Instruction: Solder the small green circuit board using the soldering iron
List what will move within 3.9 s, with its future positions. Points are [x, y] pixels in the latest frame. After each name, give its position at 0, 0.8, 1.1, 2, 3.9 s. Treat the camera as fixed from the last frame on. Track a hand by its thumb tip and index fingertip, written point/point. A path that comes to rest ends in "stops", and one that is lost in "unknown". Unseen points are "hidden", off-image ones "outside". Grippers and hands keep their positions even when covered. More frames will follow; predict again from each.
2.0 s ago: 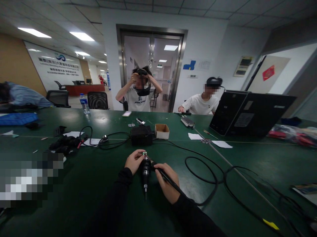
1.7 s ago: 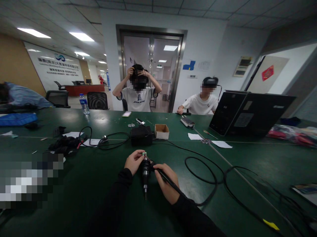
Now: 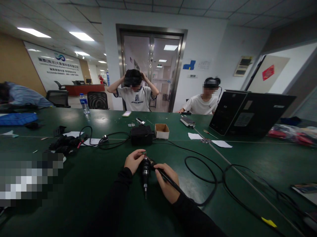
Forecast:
black corded soldering iron: [160, 170] [161, 171] [164, 168] [169, 166] [174, 172]
left hand: [145, 156]/[145, 151] [144, 156]/[145, 152] [144, 156]/[145, 151] [151, 175]/[148, 158] [58, 236]/[69, 199]
right hand: [158, 171]/[154, 169] [158, 170]/[155, 168] [161, 168]/[158, 166] [165, 163]/[163, 161] [167, 168]/[166, 166]

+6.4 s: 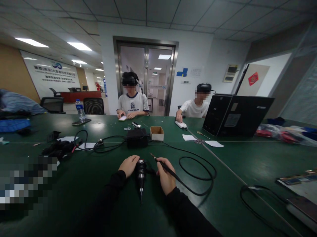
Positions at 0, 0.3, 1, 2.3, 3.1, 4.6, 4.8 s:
black corded soldering iron: [164, 166] [163, 166] [161, 168] [155, 171] stops
right hand: [158, 162]/[157, 161] [157, 163]/[156, 161] [156, 165]/[154, 164] [151, 171]/[148, 169] stops

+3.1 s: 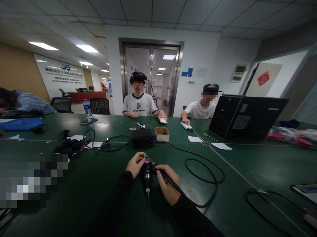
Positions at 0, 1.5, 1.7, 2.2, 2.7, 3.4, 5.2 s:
black corded soldering iron: [162, 172] [161, 172] [161, 172] [163, 172] [162, 172] [164, 172] [170, 170]
left hand: [146, 159]/[146, 155] [146, 159]/[146, 155] [146, 159]/[146, 155] [146, 159]/[146, 155] [145, 159]/[146, 155] [145, 159]/[146, 156] [79, 210]/[90, 185]
right hand: [159, 172]/[156, 169] [159, 173]/[155, 171] [159, 172]/[155, 171] [160, 172]/[156, 171] [160, 172]/[156, 171] [161, 172]/[157, 170] [164, 166]/[162, 166]

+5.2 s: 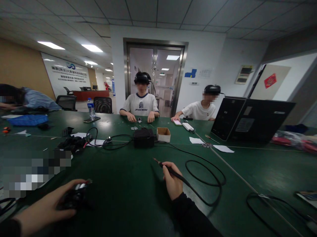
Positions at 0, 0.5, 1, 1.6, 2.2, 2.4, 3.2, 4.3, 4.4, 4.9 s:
black corded soldering iron: [170, 170] [171, 168] [169, 169] [164, 171] stops
black electric screwdriver with circuit board: [71, 202] [147, 174] stops
left hand: [81, 205]/[92, 181] [151, 176]/[148, 159] [148, 155]/[149, 160] [145, 158]/[146, 155] stops
right hand: [164, 165]/[163, 166] [165, 165]/[164, 164] [164, 166]/[162, 165] [160, 170]/[157, 169] stops

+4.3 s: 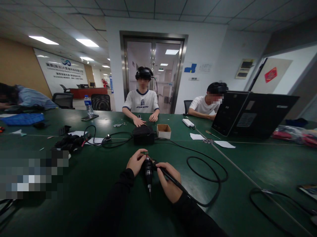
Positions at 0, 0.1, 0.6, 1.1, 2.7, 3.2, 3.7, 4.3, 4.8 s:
black corded soldering iron: [163, 170] [163, 170] [164, 170] [169, 168] [171, 168] [171, 168] [170, 167] [169, 167] [166, 169]
black electric screwdriver with circuit board: hidden hidden hidden hidden hidden [132, 180] [150, 173] stops
right hand: [160, 169]/[157, 168] [160, 169]/[157, 168] [160, 169]/[157, 167] [165, 165]/[162, 164] [165, 164]/[163, 163] [165, 164]/[163, 164] [165, 164]/[162, 163] [164, 165]/[162, 164] [162, 167]/[158, 166]

